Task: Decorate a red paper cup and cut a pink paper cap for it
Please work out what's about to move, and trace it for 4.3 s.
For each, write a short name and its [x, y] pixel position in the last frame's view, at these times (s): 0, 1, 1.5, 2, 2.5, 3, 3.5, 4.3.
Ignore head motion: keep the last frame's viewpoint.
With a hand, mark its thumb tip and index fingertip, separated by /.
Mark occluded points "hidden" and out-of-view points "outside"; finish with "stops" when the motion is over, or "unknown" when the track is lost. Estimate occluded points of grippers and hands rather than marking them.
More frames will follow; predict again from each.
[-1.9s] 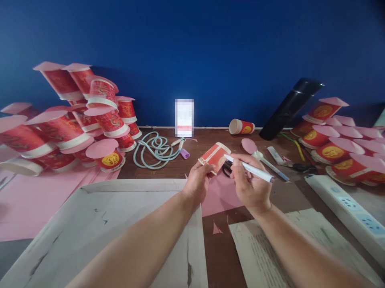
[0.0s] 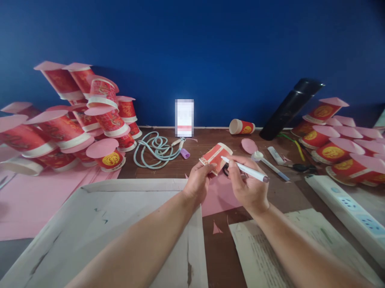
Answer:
white marker pen: [245, 169] [244, 169] [244, 170] [249, 168] [251, 165] [249, 163] [242, 161] [249, 166]
left hand: [218, 164]/[218, 159] [219, 164]/[217, 161] [219, 165]/[218, 161] [214, 162]/[215, 155] [213, 166]/[212, 158] [218, 175]/[220, 166] [217, 157]/[223, 157] [200, 151]/[209, 152]
right hand: [230, 165]/[228, 158] [229, 166]/[227, 158] [229, 166]/[227, 160] [236, 162]/[234, 155] [240, 156]/[240, 147] [237, 157]/[241, 146] [232, 158]/[232, 149] [237, 163]/[237, 147]

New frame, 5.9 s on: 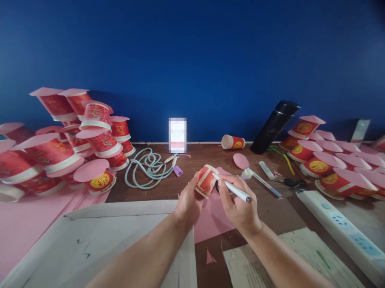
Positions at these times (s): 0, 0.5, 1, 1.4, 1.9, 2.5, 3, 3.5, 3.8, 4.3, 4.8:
left hand: [200, 172]/[204, 171] [198, 172]/[204, 170] [198, 172]/[204, 171] [198, 173]/[205, 172] [201, 173]/[207, 172] [205, 177]/[207, 173] stops

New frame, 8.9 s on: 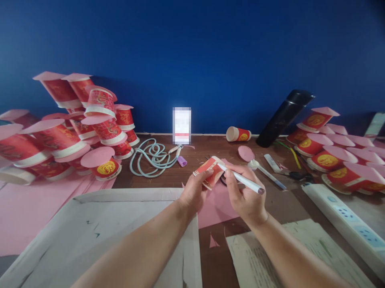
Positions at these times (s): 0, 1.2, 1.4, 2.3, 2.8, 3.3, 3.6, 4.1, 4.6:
white marker pen: [241, 178] [240, 178] [238, 179] [235, 182] [233, 181] [244, 178] [242, 178] [240, 177] [239, 178]

